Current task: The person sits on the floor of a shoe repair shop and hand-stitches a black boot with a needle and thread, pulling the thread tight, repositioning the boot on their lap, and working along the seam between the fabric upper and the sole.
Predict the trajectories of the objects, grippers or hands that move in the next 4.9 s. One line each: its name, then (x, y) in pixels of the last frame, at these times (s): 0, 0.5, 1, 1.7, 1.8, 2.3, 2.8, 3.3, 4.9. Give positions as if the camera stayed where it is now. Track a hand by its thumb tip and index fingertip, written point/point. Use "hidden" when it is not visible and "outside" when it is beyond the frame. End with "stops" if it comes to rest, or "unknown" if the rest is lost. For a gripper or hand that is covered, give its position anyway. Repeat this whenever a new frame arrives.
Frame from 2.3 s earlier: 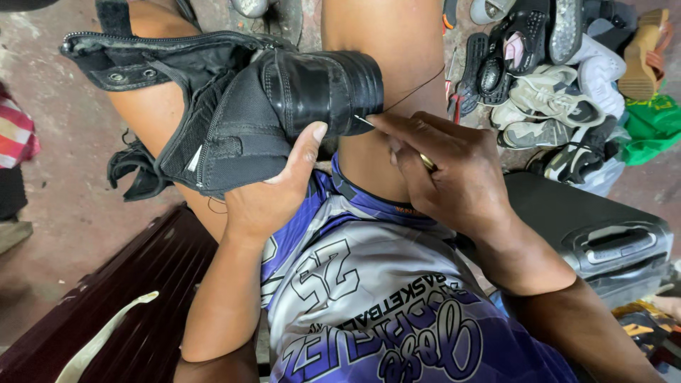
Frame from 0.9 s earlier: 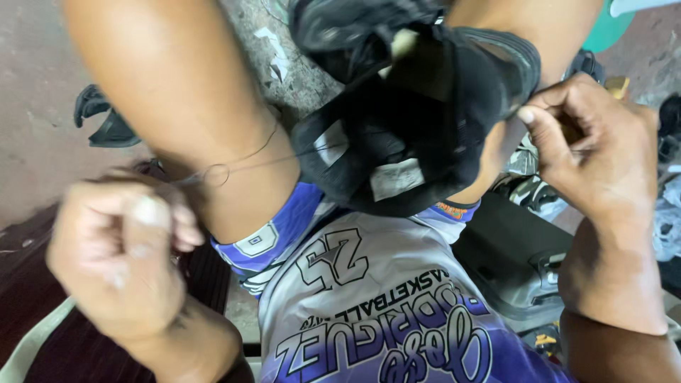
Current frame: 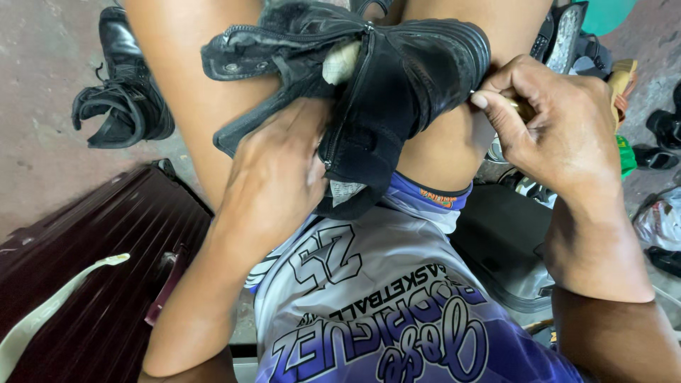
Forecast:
black zippered boot: (367, 101) (347, 88) (341, 82) (338, 95) (336, 90) (334, 91) (323, 87) (358, 61) (348, 61)
wooden-handled stitching awl: (511, 103) (511, 106) (463, 79) (448, 93) (447, 89) (528, 95) (601, 99) (559, 108) hidden
black thread: hidden hidden hidden hidden hidden (476, 81) (469, 88) (489, 84) (439, 134)
left hand: (313, 161)/(320, 120) (309, 136)/(315, 114) (366, 92)/(372, 75) (366, 100)/(372, 78) (365, 101)/(369, 79) (360, 103)/(361, 81) (320, 143)/(311, 118) (513, 107)/(518, 73) (470, 148)/outside
right hand: (479, 95)/(490, 93) (476, 96)/(480, 97) (481, 91)/(481, 93) (460, 106)/(471, 100) (463, 103)/(472, 96) (468, 101)/(525, 89) (551, 94)/(609, 104) (507, 106)/(555, 105) (625, 73)/(625, 45)

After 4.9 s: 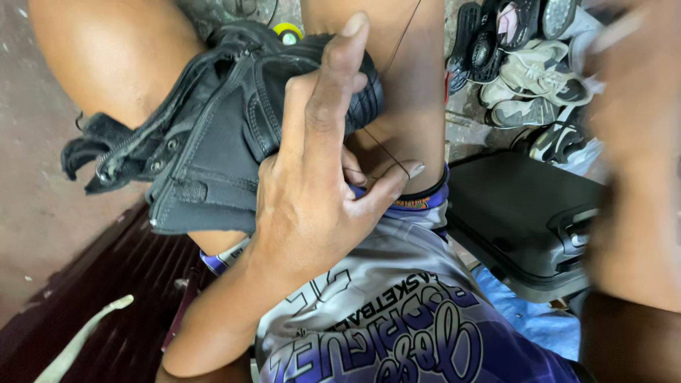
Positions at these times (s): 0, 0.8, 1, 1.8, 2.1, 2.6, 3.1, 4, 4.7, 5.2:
black zippered boot: (229, 133) (235, 131) (246, 123) (248, 126) (242, 129) (266, 112) (231, 122) (267, 128) (248, 137) (253, 135)
wooden-handled stitching awl: hidden (410, 125) (410, 121) (421, 116) (429, 114) (404, 104) (357, 156) (379, 142) (407, 123) (392, 118)
black thread: (385, 149) (402, 31) (415, 23) (395, 23) (383, 38) (346, 120) (344, 64) (378, 47) (394, 125) (407, 22)
left hand: (399, 176)/(333, 54) (168, 196)/(144, 209) (224, 197)/(211, 176) (260, 174)/(258, 151) (229, 187)/(221, 182) (162, 221)/(155, 218) (268, 195)/(260, 156) (260, 182)/(264, 160) (257, 197)/(256, 176) (174, 236)/(174, 258)
right hand: (571, 58)/(567, 24) (362, 155)/(383, 75) (357, 151)/(380, 74) (373, 143)/(394, 69) (379, 140)/(407, 67) (357, 125)/(389, 56) (299, 199)/(346, 97) (338, 166)/(353, 95) (362, 149)/(389, 66) (335, 148)/(364, 72)

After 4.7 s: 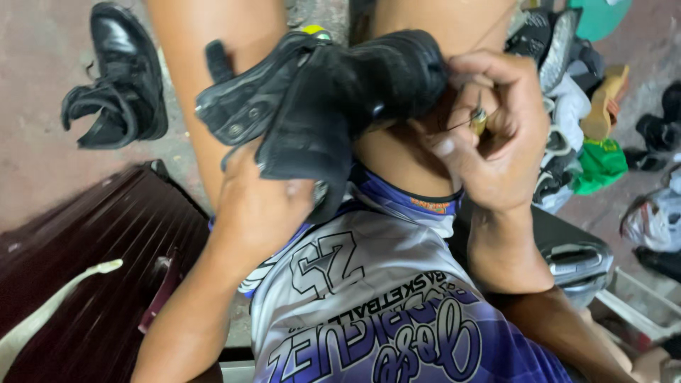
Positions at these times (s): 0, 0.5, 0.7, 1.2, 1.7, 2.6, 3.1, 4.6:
black zippered boot: (319, 106) (320, 107) (319, 109) (312, 108) (311, 107) (298, 112) (295, 113) (317, 98)
wooden-handled stitching awl: (478, 119) (455, 117) (459, 116) (452, 111) (458, 120) (464, 152) (545, 103) (500, 38)
black thread: (466, 119) (487, 34) (170, 225) (222, 183) (478, 49) (410, 135) (449, 110) hidden
left hand: (308, 169)/(313, 148) (214, 194)/(208, 218) (80, 230)/(97, 251) (305, 183)/(303, 168) (295, 156)/(296, 148) (288, 156)/(248, 125) (286, 149)/(260, 127) (284, 202)/(286, 189)
right hand: (432, 136)/(468, 67) (392, 136)/(442, 69) (398, 125)/(442, 69) (397, 118)/(435, 68) (406, 141)/(444, 64) (441, 164)/(456, 83) (513, 111)/(506, 123) (493, 39)/(471, 77)

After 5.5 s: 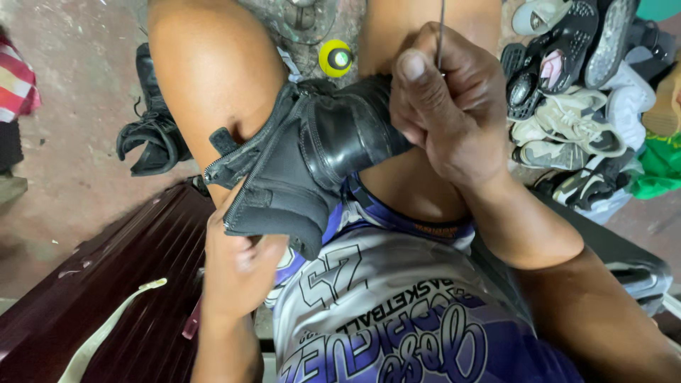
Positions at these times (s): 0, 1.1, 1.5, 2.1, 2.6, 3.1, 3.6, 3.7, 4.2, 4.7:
black zippered boot: (298, 154) (287, 126) (283, 129) (310, 134) (324, 125) (333, 130) (390, 115) (391, 108) (373, 119) (360, 119)
wooden-handled stitching awl: (439, 66) (491, 182) (473, 187) (419, 149) (445, 146) (472, 144) (535, 138) (533, 140) (534, 143) (517, 138)
black thread: hidden (468, 116) (468, 116) (468, 116) (468, 116) (468, 116) (200, 213) (193, 214) (196, 206) (200, 197)
left hand: (289, 226)/(293, 204) (367, 156)/(333, 127) (362, 156)/(350, 135) (377, 160)/(350, 123) (370, 155)/(355, 142) (307, 232)/(274, 207) (142, 271)/(124, 256) (238, 262)/(233, 224) (290, 189)/(291, 186) (268, 207)/(262, 204)
right hand: (417, 59)/(418, 99) (466, 171)/(461, 156) (442, 167)/(428, 143) (460, 179)/(438, 150) (428, 167)/(414, 138) (445, 141)/(458, 136) (489, 119)/(503, 124) (490, 118)/(503, 124) (489, 121)/(502, 125) (482, 123)/(496, 126)

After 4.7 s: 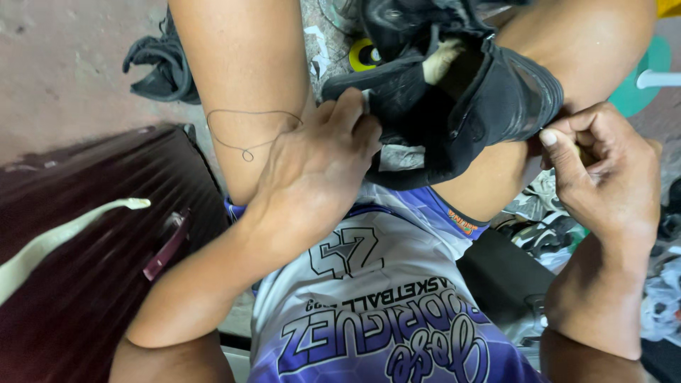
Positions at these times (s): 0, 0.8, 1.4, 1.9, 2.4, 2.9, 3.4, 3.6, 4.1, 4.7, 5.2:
black zippered boot: (447, 98) (431, 102) (414, 88) (399, 83) (404, 93) (389, 93) (409, 93) (442, 94) (427, 87) (442, 77) (419, 91)
wooden-handled stitching awl: (575, 147) (566, 148) hidden hidden hidden hidden (604, 152) (593, 149) (536, 162) (497, 181) (491, 129)
black thread: (247, 133) (247, 111) hidden hidden hidden hidden (490, 123) (482, 127) (472, 124) (434, 155) (410, 165)
left hand: (368, 139)/(363, 134) (334, 192)/(325, 186) (412, 128)/(410, 88) (429, 104)/(438, 48) (422, 119)/(451, 26) (401, 117)/(417, 73) (356, 141)/(365, 109) (375, 160)/(387, 146) (518, 135)/(540, 125) (504, 142)/(535, 96) (502, 165)/(552, 63)
right hand: (548, 129)/(558, 135) (533, 129)/(544, 131) (507, 133)/(509, 125) (479, 108)/(481, 102) (498, 137)/(505, 115) (492, 129)/(531, 120) (566, 142)/(614, 144) (553, 145)/(600, 142) (507, 165)/(544, 142) (486, 201)/(484, 191) (486, 146)/(500, 134)

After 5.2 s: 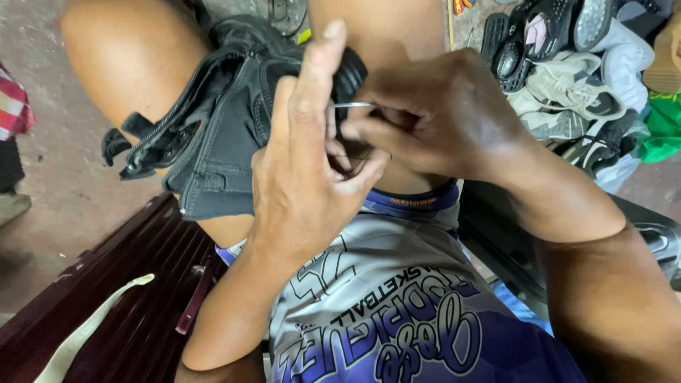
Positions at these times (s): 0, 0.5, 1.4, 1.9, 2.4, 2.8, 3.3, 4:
black zippered boot: (234, 122) (226, 121) (254, 114) (252, 118) (253, 120) (248, 115) (245, 111) (264, 112)
wooden-handled stitching awl: (372, 106) (383, 109) (402, 113) (382, 110) (377, 108) (381, 108) (405, 102) hidden
black thread: (346, 160) (370, 135) (428, 41) (423, 51) (401, 59) (431, 46) hidden hidden
left hand: (386, 149)/(324, 39) (383, 154)/(307, 23) (222, 183)/(206, 154) (209, 186)/(203, 209) (174, 227)/(167, 213) (275, 162)/(259, 132) (267, 148)/(246, 129) (269, 158)/(281, 131)

